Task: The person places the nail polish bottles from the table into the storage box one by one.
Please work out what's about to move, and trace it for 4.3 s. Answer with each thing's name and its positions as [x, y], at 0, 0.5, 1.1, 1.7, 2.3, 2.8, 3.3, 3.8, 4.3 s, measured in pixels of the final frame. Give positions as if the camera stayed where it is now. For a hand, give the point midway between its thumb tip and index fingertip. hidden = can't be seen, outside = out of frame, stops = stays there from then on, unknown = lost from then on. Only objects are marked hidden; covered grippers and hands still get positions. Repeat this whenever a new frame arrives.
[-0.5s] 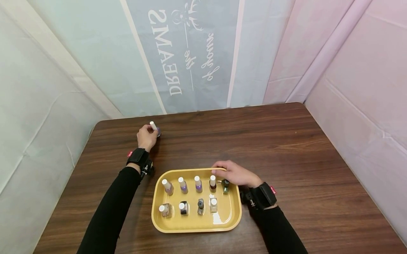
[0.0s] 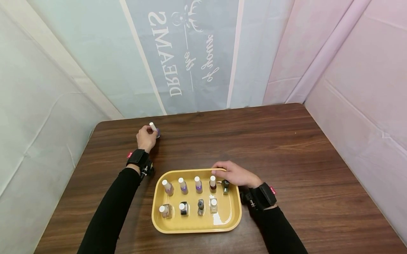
purple nail polish bottle with white cap: [155, 130] [155, 130] [155, 130] [158, 131] [164, 133] [169, 137] [174, 141] [177, 146] [182, 154]
left hand: [155, 129] [155, 129] [156, 130] [161, 131] [166, 134] [171, 138] [176, 143] [179, 148] [184, 156]

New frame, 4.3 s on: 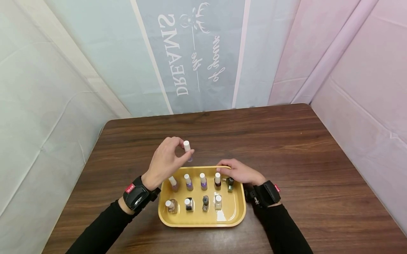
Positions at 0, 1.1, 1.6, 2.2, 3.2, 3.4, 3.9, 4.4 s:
purple nail polish bottle with white cap: [188, 150] [213, 174] [226, 185] [232, 194] [233, 198] stops
left hand: [191, 153] [216, 178] [230, 190] [234, 199] [235, 204] stops

